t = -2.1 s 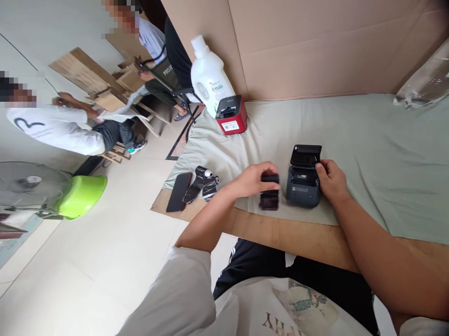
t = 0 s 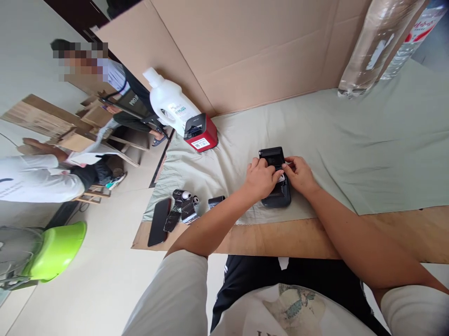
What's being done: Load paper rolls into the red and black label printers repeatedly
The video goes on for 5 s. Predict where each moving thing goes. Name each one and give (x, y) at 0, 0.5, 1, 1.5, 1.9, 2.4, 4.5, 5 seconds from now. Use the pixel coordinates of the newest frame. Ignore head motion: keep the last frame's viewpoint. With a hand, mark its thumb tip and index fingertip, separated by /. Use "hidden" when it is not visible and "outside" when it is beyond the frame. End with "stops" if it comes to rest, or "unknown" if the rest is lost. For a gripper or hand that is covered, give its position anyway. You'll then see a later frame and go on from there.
black label printer: (276, 185) (276, 186) (276, 186) (275, 187) (275, 188) (272, 189) (353, 111) (353, 111)
red label printer: (201, 133) (201, 133) (201, 133) (201, 133) (201, 133) (201, 133) (197, 133) (218, 131)
left hand: (284, 171)/(276, 176) (276, 179)/(282, 178) (279, 181)/(283, 177) (279, 190)/(260, 166) (279, 192)/(265, 170) (266, 183)/(258, 170) (182, 134)/(188, 138) (204, 137)/(210, 134)
right hand: (282, 164)/(283, 160) (282, 164)/(282, 161) (284, 161)/(282, 157) (276, 169)/(281, 168) (274, 178)/(280, 172) (271, 183)/(274, 169) (203, 142)/(210, 125) (229, 155)/(235, 128)

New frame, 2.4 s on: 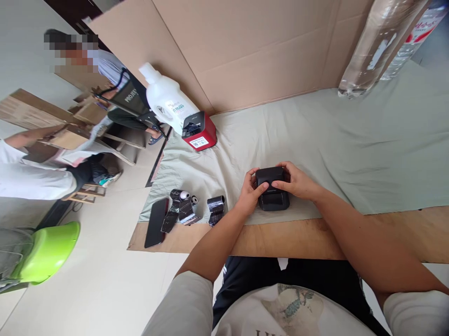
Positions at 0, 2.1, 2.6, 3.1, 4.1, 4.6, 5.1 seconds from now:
black label printer: (272, 189) (355, 111) stops
red label printer: (199, 132) (197, 132) (219, 130) (276, 161) stops
left hand: (267, 182)/(259, 169) (180, 132)/(186, 136) (203, 135)/(210, 133) (257, 170)/(260, 161) (262, 165)/(255, 143) (274, 151)/(282, 149) (271, 160)/(274, 147)
right hand: (272, 182)/(275, 169) (202, 140)/(209, 123) (229, 154)/(236, 127) (283, 191)/(301, 163) (281, 170)/(292, 146) (296, 171)/(288, 154) (295, 172)/(288, 155)

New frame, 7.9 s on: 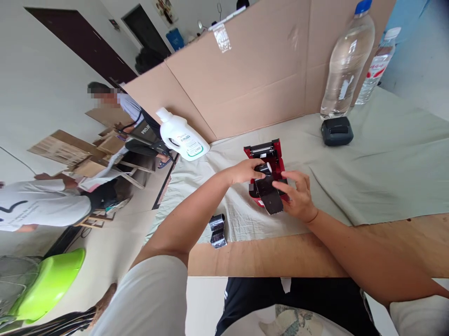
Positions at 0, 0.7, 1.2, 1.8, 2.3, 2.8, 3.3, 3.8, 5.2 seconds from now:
black label printer: (337, 132) (337, 132) (337, 132) (337, 132) (337, 132) (337, 132) (337, 132) (337, 132) (295, 145)
red label printer: (267, 175) (266, 176) (266, 176) (268, 179) (268, 179) (269, 178) (207, 153) hidden (201, 159)
left hand: (266, 177)/(268, 170) (271, 179)/(273, 175) (258, 154)/(259, 147) (256, 192)/(257, 178) (255, 189)/(253, 178) (255, 181)/(257, 172) (194, 153)/(198, 153) unknown
right hand: (276, 193)/(274, 185) (278, 190)/(270, 187) (277, 193)/(271, 189) (267, 199)/(274, 175) (269, 199)/(276, 175) (289, 177)/(281, 171) (273, 192)/(270, 180) (272, 195)/(269, 187) (291, 152)/(303, 136)

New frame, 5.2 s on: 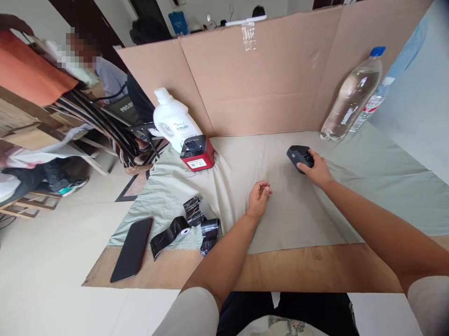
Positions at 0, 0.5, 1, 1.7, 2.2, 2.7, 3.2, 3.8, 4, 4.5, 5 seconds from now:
black label printer: (300, 158) (270, 194) (275, 195) (280, 203) (276, 209) stops
black paper roll with short tail: (210, 231) (210, 231) (210, 231) (210, 231) (210, 231) (210, 231) (210, 231) (210, 231) (210, 231) (218, 232) (277, 208)
white paper roll with black tail: hidden hidden hidden (278, 200) (278, 200) (278, 203) (280, 202) (170, 234) (192, 260) (191, 258) (190, 257)
left hand: (269, 186)/(268, 184) (252, 181)/(256, 175) (264, 185)/(264, 175) (265, 186)/(269, 187) (268, 189)/(265, 192) (277, 201)/(278, 201) (277, 196)/(277, 195) (174, 233)/(174, 228) (196, 261)/(195, 254) (217, 229)/(225, 219) (278, 206)/(280, 199)
right hand: (296, 164)/(308, 151) (272, 193)/(283, 175) (274, 194)/(283, 173) (293, 180)/(286, 190) (279, 187)/(280, 185) stops

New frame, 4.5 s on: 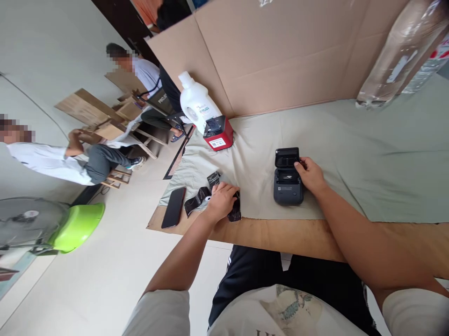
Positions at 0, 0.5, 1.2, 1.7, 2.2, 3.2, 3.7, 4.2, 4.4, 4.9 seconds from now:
black label printer: (288, 180) (289, 181) (288, 183) (289, 186) (284, 177) (347, 139) (375, 121) stops
red label printer: (218, 133) (218, 133) (218, 133) (218, 133) (218, 133) (218, 133) (218, 133) (218, 129) (221, 133) (229, 137)
black paper roll with short tail: (234, 201) (289, 181) (288, 184) hidden hidden hidden hidden hidden hidden hidden
left hand: (234, 197)/(241, 190) (290, 179)/(293, 172) (264, 158)/(265, 161) (285, 169)/(284, 167) (281, 165)/(274, 158) (281, 172)/(282, 174) (301, 202)/(303, 201) (236, 132)/(223, 130) (226, 130)/(206, 133) (234, 136)/(215, 136)
right hand: (295, 162)/(294, 160) (295, 163)/(294, 161) (305, 153)/(295, 165) (289, 165)/(291, 170) (282, 172)/(287, 162) unknown

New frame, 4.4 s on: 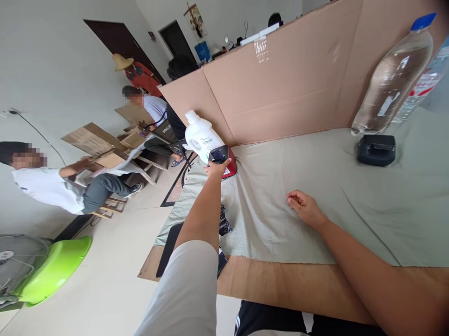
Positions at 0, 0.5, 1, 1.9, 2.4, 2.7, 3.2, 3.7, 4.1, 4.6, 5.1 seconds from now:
red label printer: (223, 161) (232, 166) (295, 204) (290, 204) stops
black paper roll with long tail: hidden hidden hidden hidden (291, 201) (291, 201) (293, 199) (294, 200) (294, 198) (193, 214) (203, 214)
left hand: (230, 160)/(209, 163) (238, 167)/(219, 167) (313, 234)/(281, 204) (275, 216)/(268, 185) (276, 214)/(271, 189) (274, 194)/(278, 188) (288, 202)/(290, 197) (288, 207)/(291, 204) (286, 205)/(292, 195) (201, 223)/(201, 212) (204, 222)/(206, 209)
right hand: (287, 199)/(286, 199) (289, 197)/(288, 196) (314, 184)/(301, 179) (299, 216)/(304, 174) (303, 208)/(298, 173) (306, 199)/(297, 175) (307, 199)/(296, 176) (314, 191)/(296, 178) (318, 185)/(295, 179) unknown

